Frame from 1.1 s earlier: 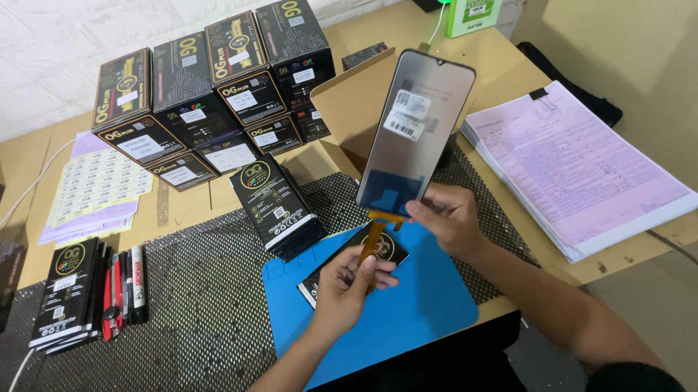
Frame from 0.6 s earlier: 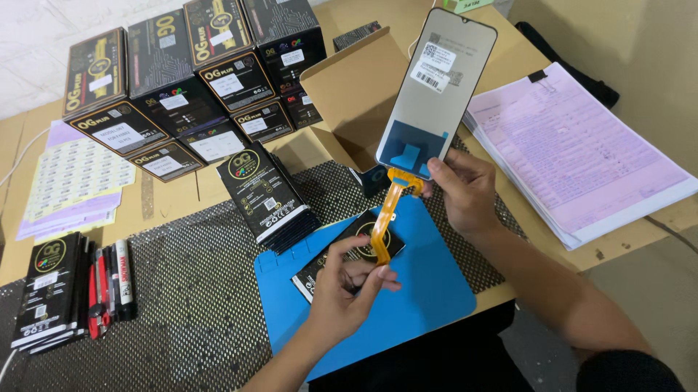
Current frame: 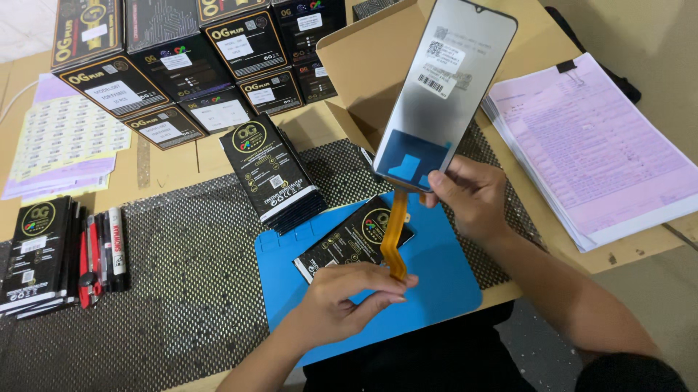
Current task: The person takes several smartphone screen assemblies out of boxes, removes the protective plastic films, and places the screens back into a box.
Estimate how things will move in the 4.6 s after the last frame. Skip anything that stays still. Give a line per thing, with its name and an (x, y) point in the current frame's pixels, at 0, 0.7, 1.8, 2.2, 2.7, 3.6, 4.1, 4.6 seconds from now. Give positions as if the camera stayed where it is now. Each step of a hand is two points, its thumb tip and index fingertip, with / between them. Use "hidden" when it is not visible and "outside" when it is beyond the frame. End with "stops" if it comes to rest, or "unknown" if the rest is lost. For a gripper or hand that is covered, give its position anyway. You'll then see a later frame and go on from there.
smartphone screen assembly with orange flex cable: (445, 93) (364, 161) (355, 221) (370, 208) (327, 240) (401, 244) (363, 208) (363, 223)
clear printed protective film: hidden hidden hidden hidden (327, 240) (397, 254) (439, 272) (423, 301)
left hand: (399, 300)/(405, 290) (382, 252)/(418, 293) (391, 271)/(389, 267) (382, 266)/(389, 249) (293, 283)/(286, 287) (403, 301)/(378, 265) (381, 271)/(334, 232) (360, 287)/(333, 245)
right hand: (431, 173)/(429, 190) (412, 219)/(395, 220) (401, 250)/(398, 267) (396, 246)/(395, 257) (404, 212)/(393, 184) (401, 285)/(402, 281) (504, 241)/(497, 235) (496, 276)/(486, 270)

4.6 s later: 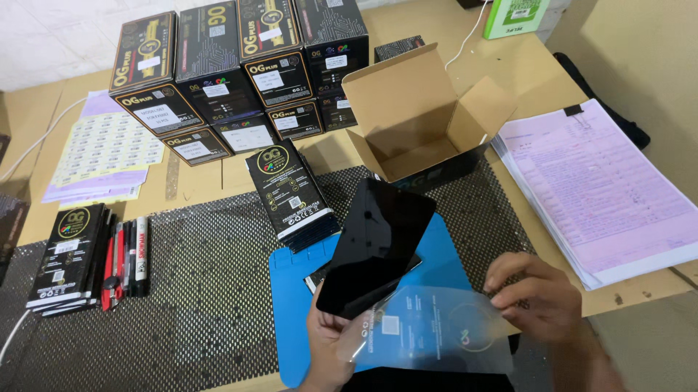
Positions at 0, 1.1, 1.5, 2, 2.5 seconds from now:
smartphone screen assembly with orange flex cable: (376, 248) (395, 247) (400, 237) (405, 219) (390, 199)
clear printed protective film: (431, 328) (393, 229) (397, 228) (402, 217) (390, 199)
left hand: (371, 310)/(346, 268) (353, 251)/(363, 231) (348, 228)/(373, 233) (340, 229)/(363, 221) (326, 224)/(353, 201)
right hand: (503, 308)/(493, 302) (455, 186)/(457, 199) (461, 186)/(462, 201) (459, 182)/(461, 189) (415, 237)/(402, 228)

